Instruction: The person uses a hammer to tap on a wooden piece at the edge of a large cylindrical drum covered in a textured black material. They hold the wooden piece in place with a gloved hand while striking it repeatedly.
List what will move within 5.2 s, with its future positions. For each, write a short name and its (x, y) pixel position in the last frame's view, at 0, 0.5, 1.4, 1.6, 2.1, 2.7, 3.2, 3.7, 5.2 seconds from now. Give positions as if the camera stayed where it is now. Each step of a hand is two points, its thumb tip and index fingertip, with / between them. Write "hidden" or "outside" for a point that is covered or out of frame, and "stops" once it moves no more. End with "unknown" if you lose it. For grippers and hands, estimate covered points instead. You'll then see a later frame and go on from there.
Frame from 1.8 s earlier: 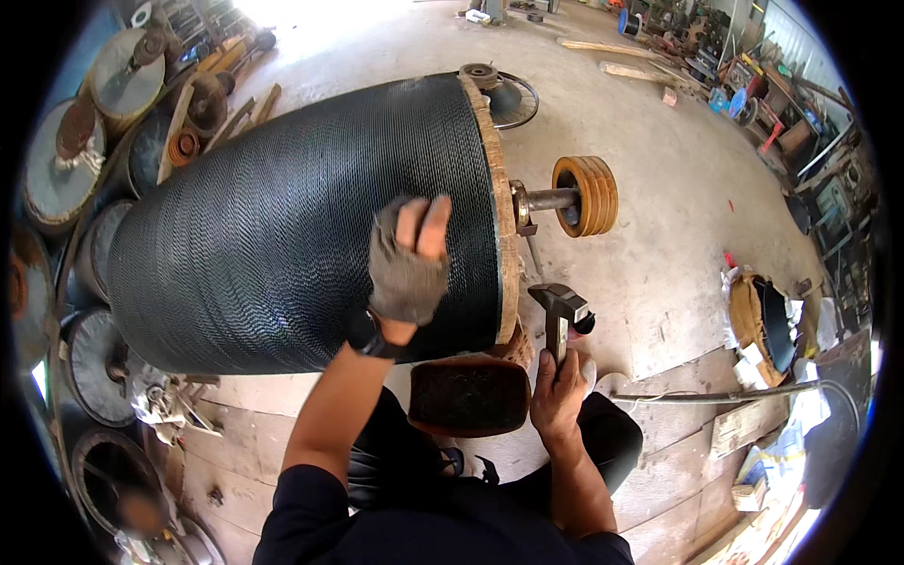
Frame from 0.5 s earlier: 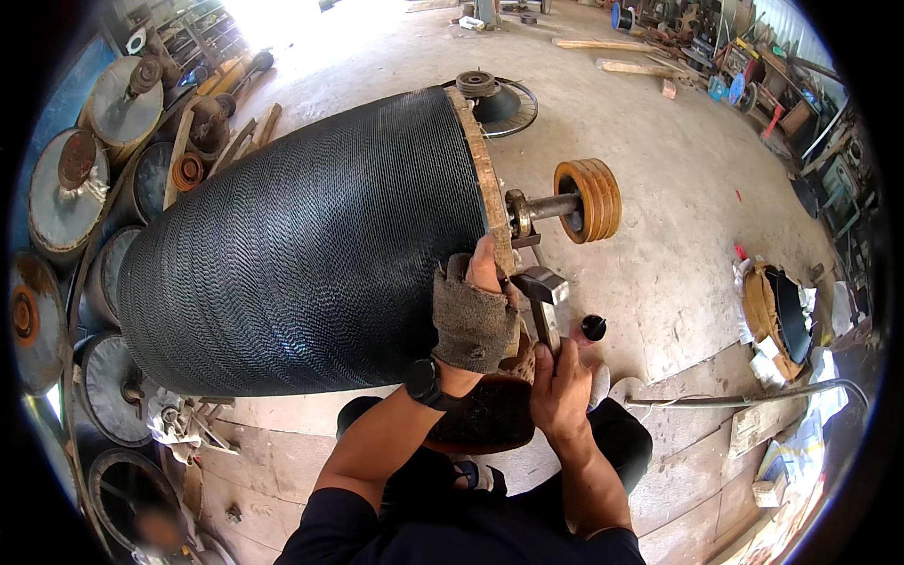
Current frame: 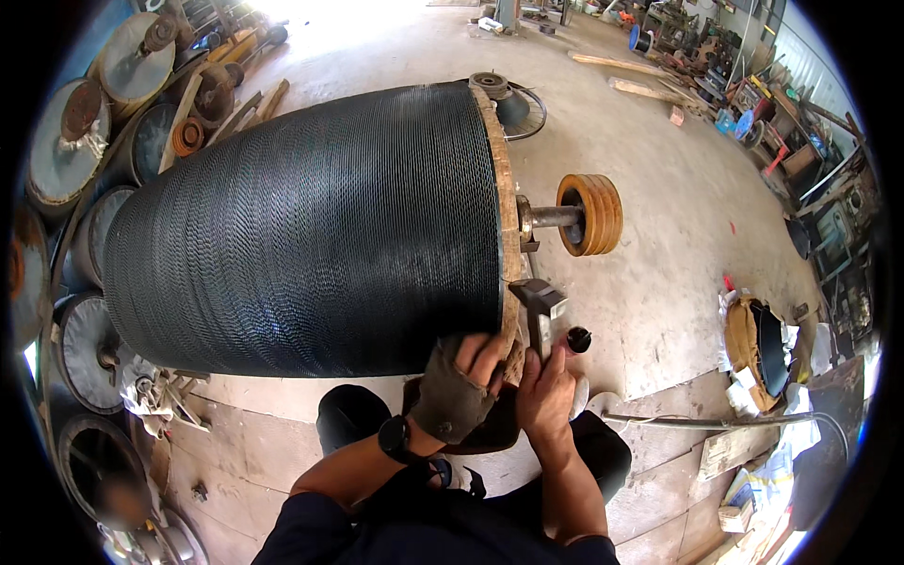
steel hammer with wooden handle: (540, 319) (590, 353) (547, 322) (571, 349) (539, 339) (542, 339) (577, 358) (546, 317) (581, 338)
left hand: (498, 371)/(500, 335) (491, 423)/(487, 418) (485, 420)/(481, 412) (484, 417)/(481, 408) (464, 408)/(464, 398) (445, 320)/(458, 308) (434, 277)/(448, 254) (421, 259)/(439, 229) (504, 341)/(499, 290)
right hand: (540, 359)/(548, 355) (559, 371)/(554, 370) (541, 364)/(548, 373) (543, 370)/(549, 372) (522, 381)/(535, 370) (535, 382)/(542, 372) (540, 369)/(548, 358) (534, 351)/(545, 352) (561, 365)/(560, 362)

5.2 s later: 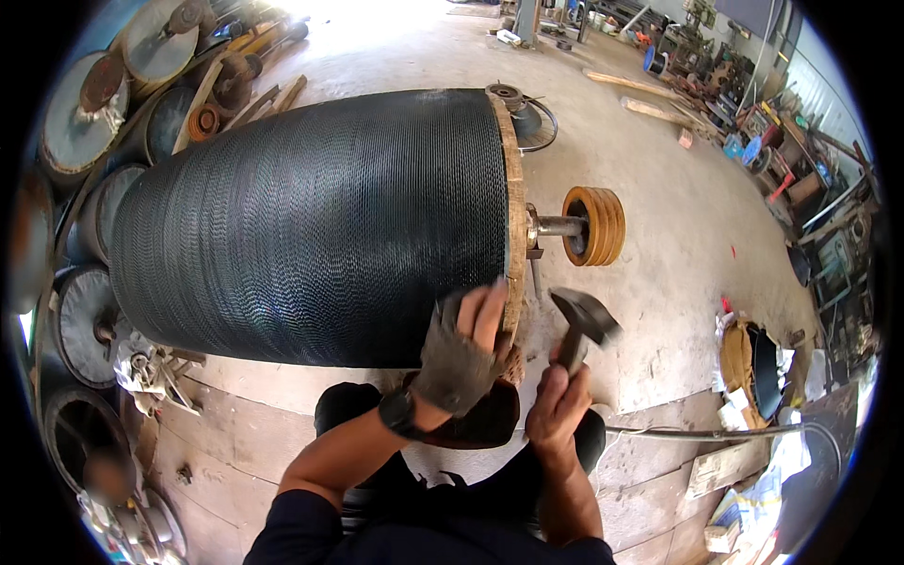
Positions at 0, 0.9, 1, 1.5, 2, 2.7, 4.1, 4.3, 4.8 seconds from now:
steel hammer with wooden handle: (576, 339) (544, 312) (569, 332) (614, 395) (541, 315) (545, 306) (532, 329) (546, 333) (538, 323)
left hand: (502, 336)/(500, 285) (486, 414)/(483, 409) (487, 411)/(483, 407) (485, 406)/(478, 401) (480, 402)/(476, 395) (429, 264)/(444, 237) (499, 301)/(505, 250) (503, 301)/(505, 250) (475, 404)/(478, 382)
right hand: (556, 363)/(555, 361) (537, 350)/(541, 358) (550, 365)/(547, 368) (557, 374)/(549, 375) (544, 358)/(547, 358) (536, 351)/(541, 351) (526, 368)/(539, 357) (531, 368)/(543, 365) (535, 355)/(536, 358)

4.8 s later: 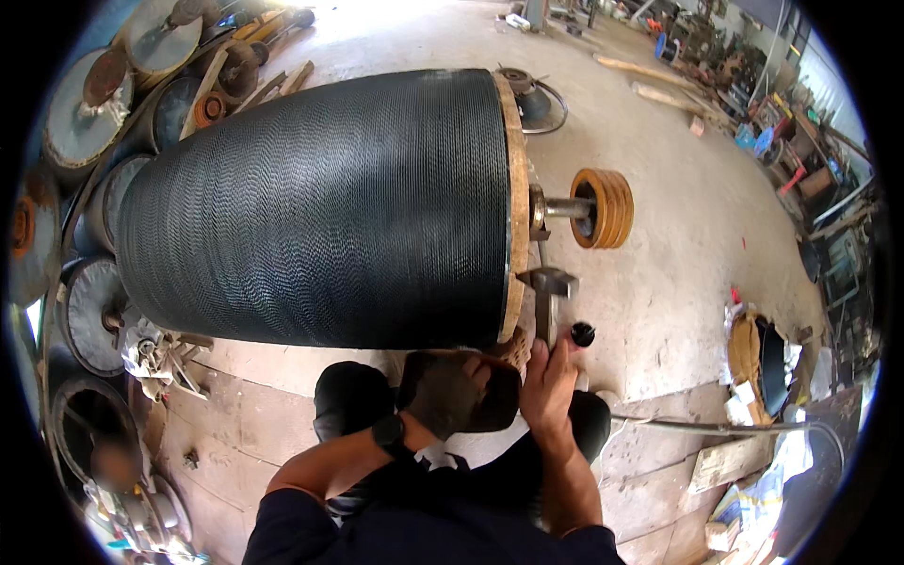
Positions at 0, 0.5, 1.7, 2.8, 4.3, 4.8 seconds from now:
steel hammer with wooden handle: (547, 305) (612, 362) (581, 347) (545, 325) (552, 295) (626, 378)
left hand: (480, 387)/(484, 364) (486, 397)/(480, 394) (452, 245)/(459, 222) (485, 277)/(507, 253) (491, 403)/(494, 390) (498, 404)/(500, 394)
right hand: (542, 339)/(543, 342) (576, 370)/(558, 369) (542, 349)/(547, 359) (530, 360)/(544, 358) (550, 331)/(550, 329) (585, 365)/(568, 359)

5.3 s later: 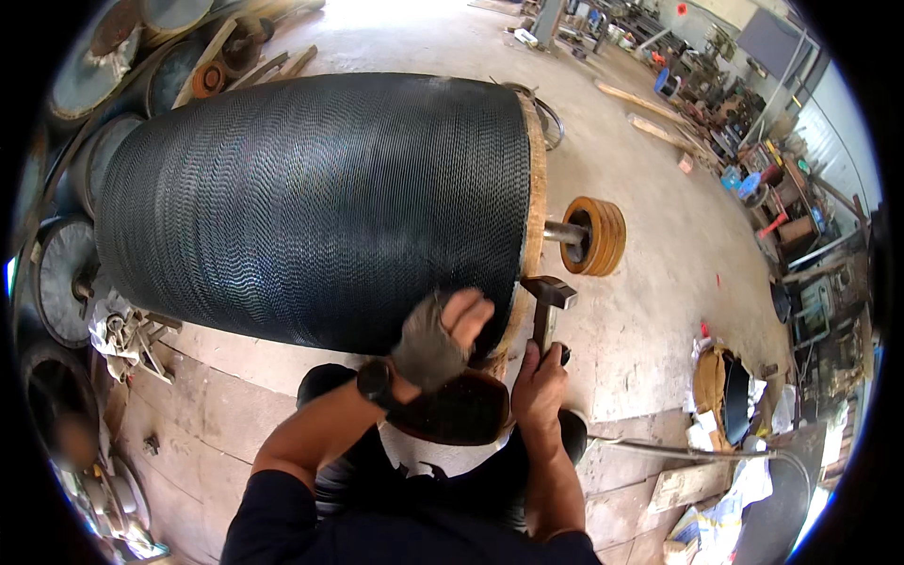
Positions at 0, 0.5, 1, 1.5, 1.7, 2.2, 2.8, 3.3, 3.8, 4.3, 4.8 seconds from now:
steel hammer with wooden handle: (547, 315) (568, 340) (549, 322) (535, 336) (529, 334) (537, 322) (530, 319) (559, 340) (585, 360) (544, 325) (583, 371)
large black textured drum with wooden rim: (319, 213) (320, 210) (325, 207) (340, 202) (341, 203) (338, 201) (323, 214) (323, 214) (323, 214) (317, 213) (331, 210)
left hand: (476, 324)/(487, 307) (456, 260)/(476, 240) (440, 232)/(467, 208) (495, 310)/(514, 278) (499, 302)/(517, 264) (511, 288)/(524, 243) (487, 385)/(492, 359) (478, 411)/(477, 404) (482, 405)/(483, 392) (457, 255)/(482, 232) (464, 241)/(482, 224)
right hand: (540, 346)/(539, 355) (546, 365)/(542, 368) (535, 349)/(541, 354) (520, 372)/(533, 373) (517, 371)/(533, 363) (526, 361)/(538, 354) (521, 351)/(534, 350) (546, 369)/(540, 370) (541, 361)/(539, 361) (534, 357)/(540, 364) (546, 375)/(549, 363)

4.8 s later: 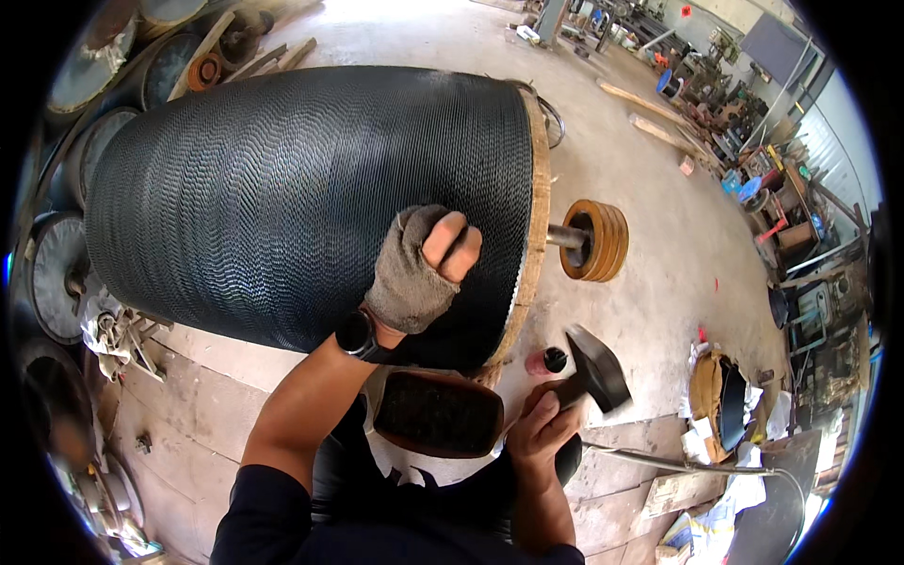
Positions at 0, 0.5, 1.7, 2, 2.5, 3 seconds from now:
steel hammer with wooden handle: (579, 384) (536, 350) (567, 378) (568, 372) (532, 325) (547, 356)
left hand: (457, 248)/(476, 231) (487, 304)/(501, 283) (503, 357)/(515, 307) (472, 425)/(473, 412) (482, 422)/(480, 412) (449, 290)/(473, 269)
right hand: (541, 388)/(544, 375) (519, 382)/(524, 389) (539, 392)/(562, 375) (544, 385)/(541, 374) (522, 359)/(530, 367) (527, 387)/(528, 385)

